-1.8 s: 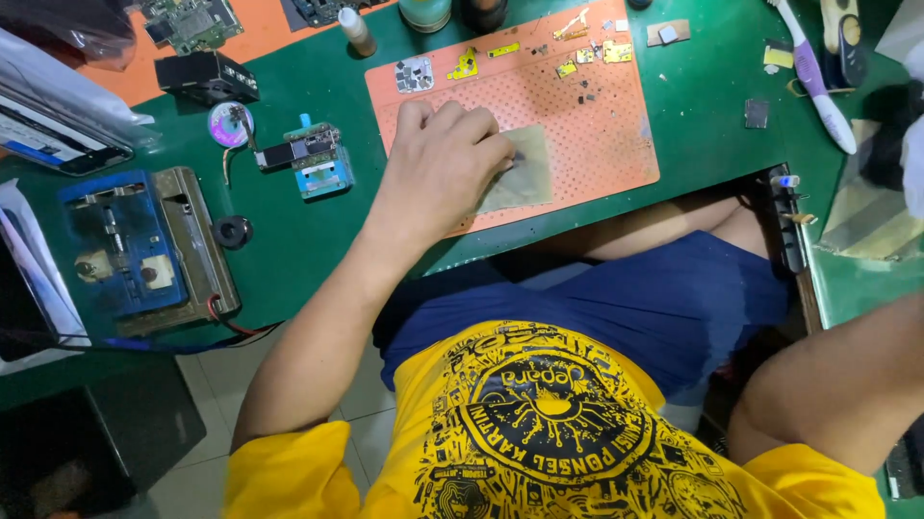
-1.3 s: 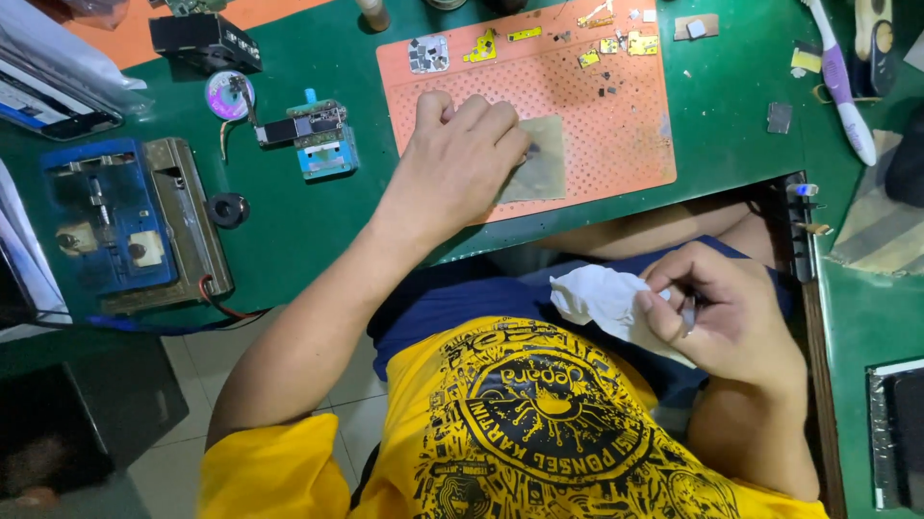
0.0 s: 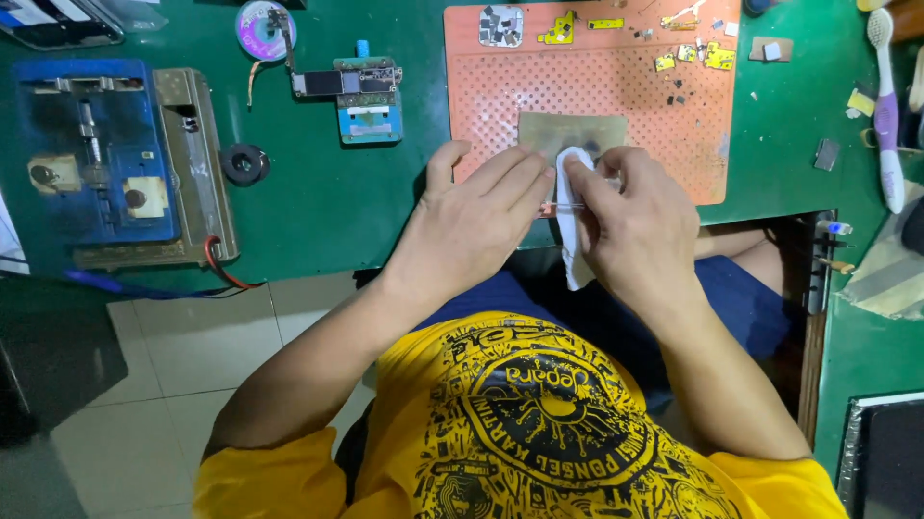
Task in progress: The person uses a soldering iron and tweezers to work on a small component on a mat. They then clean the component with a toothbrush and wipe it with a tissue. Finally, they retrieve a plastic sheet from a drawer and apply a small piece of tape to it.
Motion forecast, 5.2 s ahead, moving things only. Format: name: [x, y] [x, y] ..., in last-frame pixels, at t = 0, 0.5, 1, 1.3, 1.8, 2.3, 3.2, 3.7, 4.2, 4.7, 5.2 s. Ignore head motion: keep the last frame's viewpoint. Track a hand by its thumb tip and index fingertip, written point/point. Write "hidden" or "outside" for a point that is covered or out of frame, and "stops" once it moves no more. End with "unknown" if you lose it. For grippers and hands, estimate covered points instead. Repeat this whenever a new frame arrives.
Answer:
white tissue: [575, 216] [589, 222] [530, 249] [490, 264] [555, 306] [487, 279] [288, 179] [290, 153] [297, 164] stops
red and silver tweezers: [575, 206] [615, 243] [772, 280] [907, 288] [766, 315] [715, 253] [822, 161] [813, 154] [804, 147] [796, 141] [796, 141]
left hand: [539, 195]/[550, 174] [542, 203]/[556, 178] [587, 232]/[582, 217] [536, 232]/[506, 208] [564, 274]/[559, 235] [484, 242]/[482, 228] [320, 176]/[338, 165] [348, 227]/[367, 217] [488, 299]/[494, 278] [467, 218]/[467, 207] [472, 300]/[479, 298]
right hand: [574, 195]/[570, 159] [608, 195]/[603, 184] [682, 254]/[661, 233] [880, 295]/[761, 231] [706, 331]/[644, 292] [747, 280]/[684, 266] [801, 182]/[788, 173] unknown

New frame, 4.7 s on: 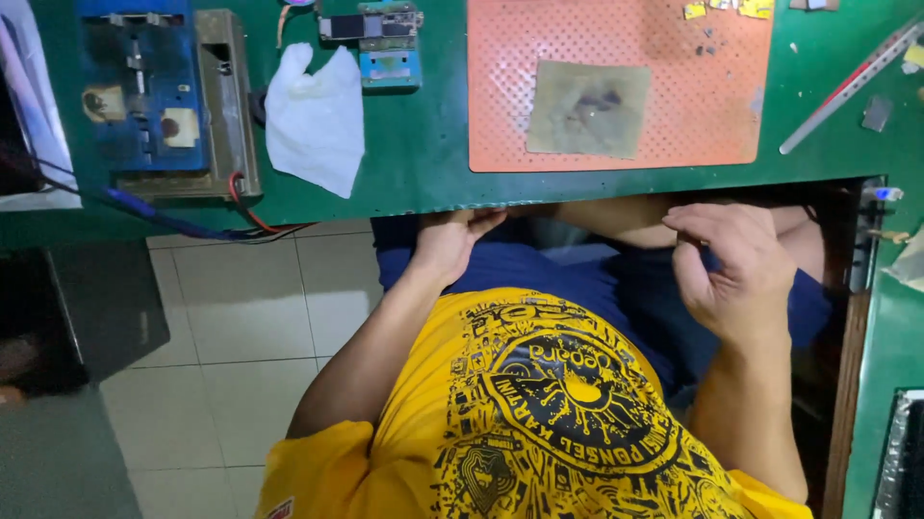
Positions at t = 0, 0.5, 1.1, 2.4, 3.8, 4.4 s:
cardboard drawer with red fragile tape: hidden [458, 253] [456, 251] [457, 251] [415, 265] [415, 267]
left hand: [479, 193]/[480, 183] [481, 277]/[488, 277] [482, 275]/[487, 277] [484, 277]/[492, 281] outside [164, 148]/[19, 74]
right hand: [695, 233]/[671, 226] [609, 234]/[603, 217] [576, 249]/[569, 240] [577, 234]/[582, 223] [551, 265]/[547, 251] [542, 269]/[539, 262]

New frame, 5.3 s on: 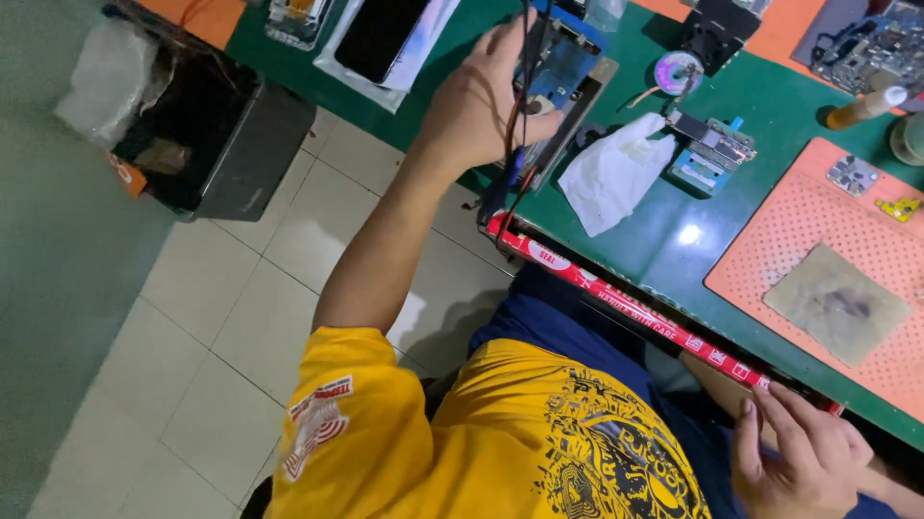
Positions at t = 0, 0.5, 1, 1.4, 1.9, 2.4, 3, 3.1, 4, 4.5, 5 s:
cardboard drawer with red fragile tape: [645, 316] [639, 306] [654, 335] [655, 336] [650, 331] [650, 331] [650, 331] [650, 331] [653, 334] [643, 312] hidden
thin silver stencil sheet: hidden hidden hidden hidden hidden hidden [765, 357] [779, 362] [791, 416] [884, 433] [910, 463]
left hand: [563, 113]/[532, 8] [511, 167]/[530, 174] [717, 356]/[722, 355] [730, 363]/[736, 351] [706, 347]/[757, 349] [700, 345]/[750, 350] [689, 323]/[749, 346] [692, 324]/[754, 344] [686, 403]/[736, 357] [677, 334]/[710, 325] [726, 340]/[758, 313]
right hand: [752, 396]/[758, 392] [745, 394]/[775, 375] [740, 425]/[758, 406] [775, 434]/[809, 427] [754, 404]/[763, 390] [810, 416]/[822, 410] [803, 374]/[809, 381] [813, 380]/[818, 389] [837, 464]/[848, 463] [886, 492]/[918, 504] outside

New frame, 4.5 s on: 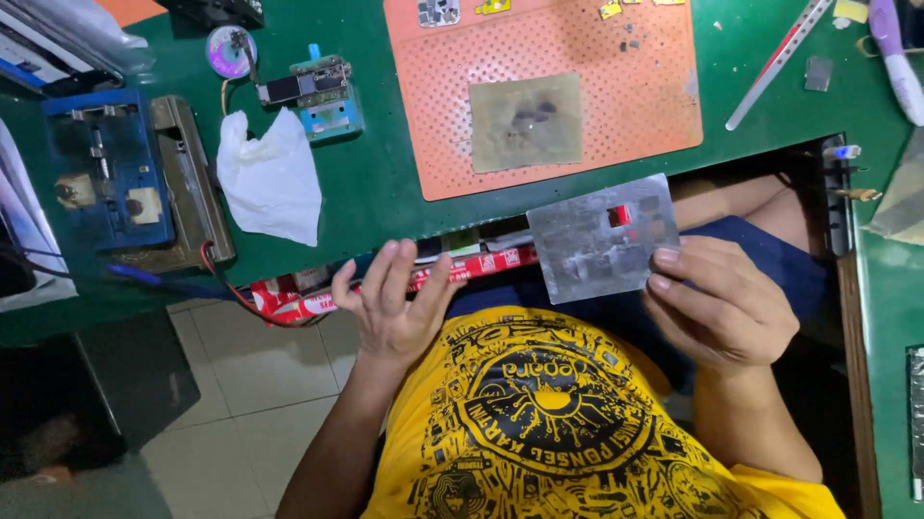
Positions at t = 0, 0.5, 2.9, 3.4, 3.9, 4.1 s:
thin silver stencil sheet: [603, 239] [602, 257] hidden hidden [506, 225] [552, 241]
left hand: [461, 265]/[445, 256] [476, 250]/[452, 224] unknown
right hand: [639, 287]/[658, 281] [663, 310]/[673, 302] outside outside outside outside

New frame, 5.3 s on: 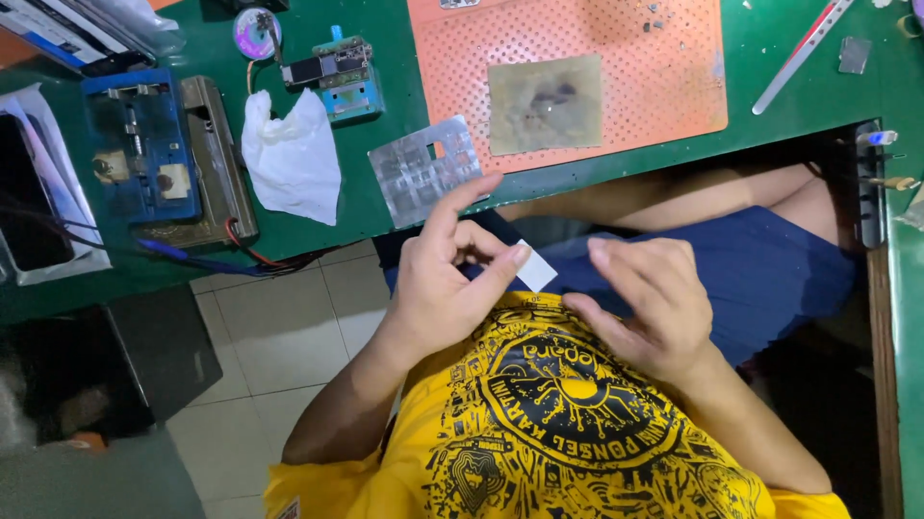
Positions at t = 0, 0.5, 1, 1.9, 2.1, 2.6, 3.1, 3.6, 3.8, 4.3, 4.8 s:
thin silver stencil sheet: [426, 172] [426, 172] [426, 172] [426, 172] [426, 172] [426, 172] [426, 172] [426, 172] [414, 163] [425, 169] [447, 198]
small piece of white tape: [534, 268] [599, 280] [628, 264] [602, 227] [591, 223] [530, 185] [512, 84] [545, 87] [574, 118] [552, 180] [570, 188]
tiny black chip: hidden hidden hidden [544, 118] [544, 118] [544, 118] [565, 123] [588, 129] [597, 131] [572, 190] [586, 196]
left hand: [527, 258]/[501, 179] [554, 196]/[556, 164] [561, 95]/[547, 98] [553, 170]/[545, 136] [567, 223]/[571, 153] [502, 197]/[455, 132] [414, 181]/[402, 174] [411, 171]/[402, 158] [420, 191]/[388, 162] [441, 199]/[369, 138] [421, 196]/[374, 154]
right hand: [570, 296]/[582, 259] [612, 291]/[618, 293] [645, 274]/[660, 264] [620, 238]/[643, 215] [599, 242]/[621, 194] [559, 180]/[574, 145] [528, 84]/[521, 82] [567, 97]/[585, 68] [596, 115]/[614, 85] [576, 178]/[578, 148] [597, 187]/[598, 158]

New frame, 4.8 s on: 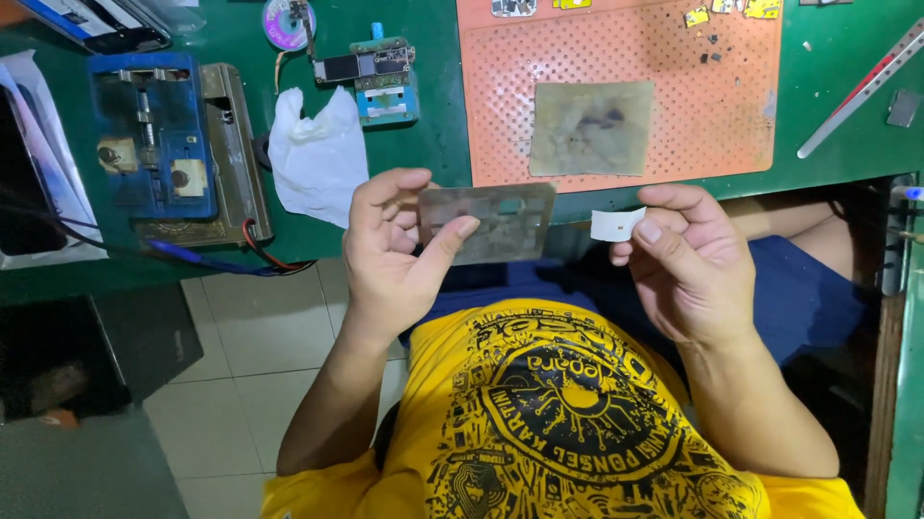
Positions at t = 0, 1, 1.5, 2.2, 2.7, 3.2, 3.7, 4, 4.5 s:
thin silver stencil sheet: [488, 223] [544, 261] [574, 283] [566, 281] [568, 284] [566, 285] [564, 285] [562, 284] [598, 312]
small piece of white tape: [616, 225] [633, 247] [610, 262] [616, 266] [618, 270] [617, 273] [616, 275] [615, 276] [614, 309]
tiny black chip: [622, 226] [631, 253] [604, 265] hidden hidden hidden hidden hidden hidden
left hand: [468, 225]/[423, 180] [551, 234]/[549, 218] [594, 261]/[591, 247] [594, 269]/[587, 255] [598, 269]/[594, 256] [593, 268]/[591, 260] [592, 270]/[589, 259] [588, 267]/[587, 258] [600, 288]/[627, 266]
right hand: [647, 228]/[648, 197] [663, 253]/[673, 224] [634, 262]/[640, 238] [629, 271]/[625, 242] [626, 277]/[620, 249] [623, 279]/[615, 253] [621, 282]/[610, 256] [627, 284]/[614, 250] [620, 311]/[647, 286]

